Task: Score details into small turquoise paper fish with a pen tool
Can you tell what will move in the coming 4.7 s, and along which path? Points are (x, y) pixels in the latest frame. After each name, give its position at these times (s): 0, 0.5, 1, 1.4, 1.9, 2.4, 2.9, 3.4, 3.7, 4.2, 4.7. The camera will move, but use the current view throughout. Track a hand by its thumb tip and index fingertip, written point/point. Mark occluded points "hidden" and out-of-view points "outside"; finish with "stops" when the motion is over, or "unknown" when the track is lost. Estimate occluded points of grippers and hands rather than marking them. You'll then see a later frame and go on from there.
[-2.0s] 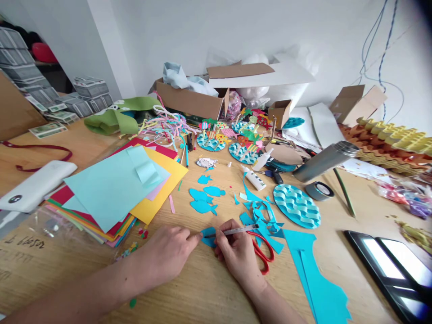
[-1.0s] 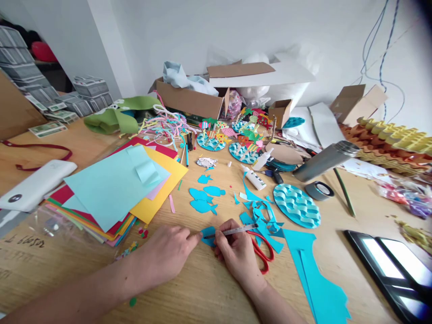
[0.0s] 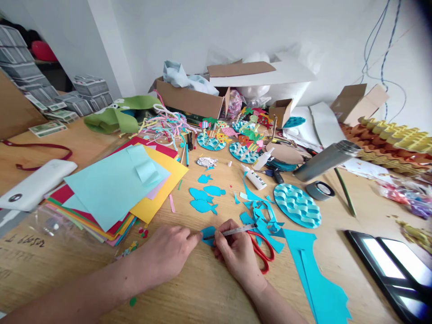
right hand: (211, 231)/(218, 237) (210, 231)/(218, 238) (217, 223)/(220, 233) stops

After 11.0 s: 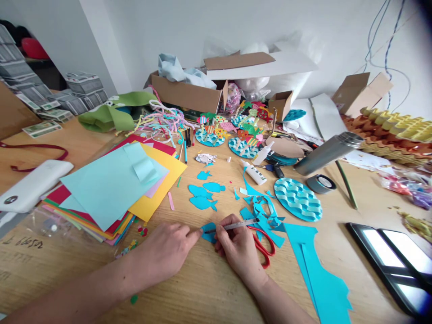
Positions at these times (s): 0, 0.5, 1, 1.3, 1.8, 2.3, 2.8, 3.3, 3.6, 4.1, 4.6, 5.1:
translucent pen tool with dark tip: (232, 226) (231, 227) (231, 227) (231, 227) (231, 228) (231, 228) (230, 228) (230, 228) (230, 228) (251, 232) (251, 234) (240, 235)
left hand: (182, 242)/(199, 235) (182, 241)/(199, 236) (182, 241)/(198, 237) (182, 242)/(198, 237) (182, 241)/(198, 238) (182, 242)/(199, 237) (182, 241)/(199, 236) (182, 241)/(199, 236) (182, 241)/(199, 237) (183, 240)/(202, 235) (184, 227)/(193, 232) (204, 275)/(207, 251)
right hand: (212, 223)/(220, 232) (212, 225)/(219, 233) (211, 225)/(219, 234) (212, 226)/(218, 234) (213, 226)/(218, 234) (213, 226)/(218, 233) (212, 226)/(218, 233) (211, 227)/(218, 234) (210, 227)/(217, 234) (231, 221)/(233, 232) (230, 222)/(231, 226) (220, 228)/(221, 232)

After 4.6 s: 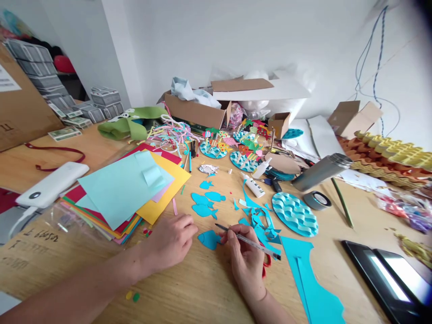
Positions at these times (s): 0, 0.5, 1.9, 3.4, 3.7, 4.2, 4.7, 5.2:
translucent pen tool with dark tip: (248, 241) (238, 242) (227, 240) stops
left hand: (186, 232)/(194, 238) (203, 280)/(206, 257) (199, 270)/(201, 258) (197, 268)/(200, 258) (197, 267)/(200, 256) (201, 264)/(207, 252) (197, 269)/(213, 250) (192, 269)/(214, 249)
right hand: (229, 228)/(230, 233) (220, 234)/(221, 238) (211, 233)/(216, 242) stops

